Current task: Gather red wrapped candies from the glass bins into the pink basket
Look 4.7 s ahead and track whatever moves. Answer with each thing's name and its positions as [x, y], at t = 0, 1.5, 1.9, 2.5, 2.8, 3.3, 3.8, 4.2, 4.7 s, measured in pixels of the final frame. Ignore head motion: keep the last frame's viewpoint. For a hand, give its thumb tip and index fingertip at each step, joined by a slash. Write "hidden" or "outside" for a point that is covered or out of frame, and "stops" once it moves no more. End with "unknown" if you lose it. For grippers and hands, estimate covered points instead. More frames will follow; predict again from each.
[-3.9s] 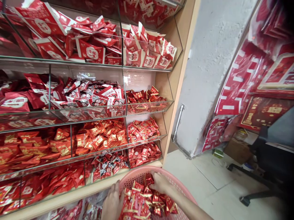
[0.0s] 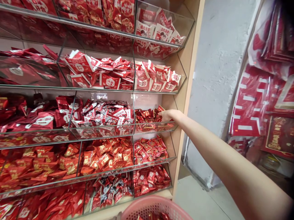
handful of red wrapped candies: hidden hidden [161, 114] [169, 102] [183, 163] outside hidden hidden hidden
right hand: [163, 126]/[159, 120] [166, 122]/[168, 116] [162, 126]/[163, 120] [167, 109]/[170, 99] [183, 172]/[181, 162] outside outside outside outside

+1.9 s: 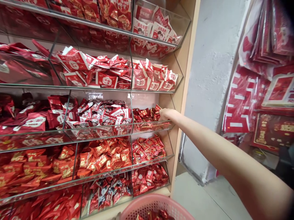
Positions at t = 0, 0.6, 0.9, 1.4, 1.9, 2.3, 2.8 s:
handful of red wrapped candies: [158, 113] [167, 101] [181, 161] outside hidden hidden hidden
right hand: [160, 125]/[161, 119] [165, 108]/[168, 99] [182, 170]/[180, 160] outside outside outside outside

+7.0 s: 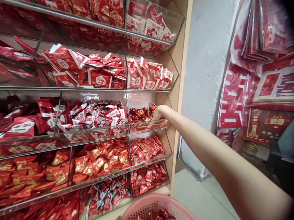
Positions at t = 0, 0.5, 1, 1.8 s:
handful of red wrapped candies: hidden [155, 115] [182, 116] hidden
right hand: [145, 125]/[150, 122] [152, 126]/[155, 124] [176, 129]/[170, 119] unknown

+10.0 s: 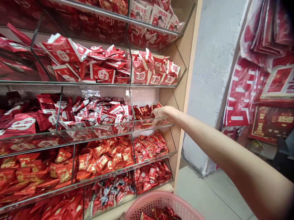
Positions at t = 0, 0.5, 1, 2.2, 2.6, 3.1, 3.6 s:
handful of red wrapped candies: hidden [156, 110] [171, 96] outside outside stops
right hand: [153, 128]/[154, 121] [155, 118]/[155, 115] [164, 100]/[163, 97] outside outside outside outside

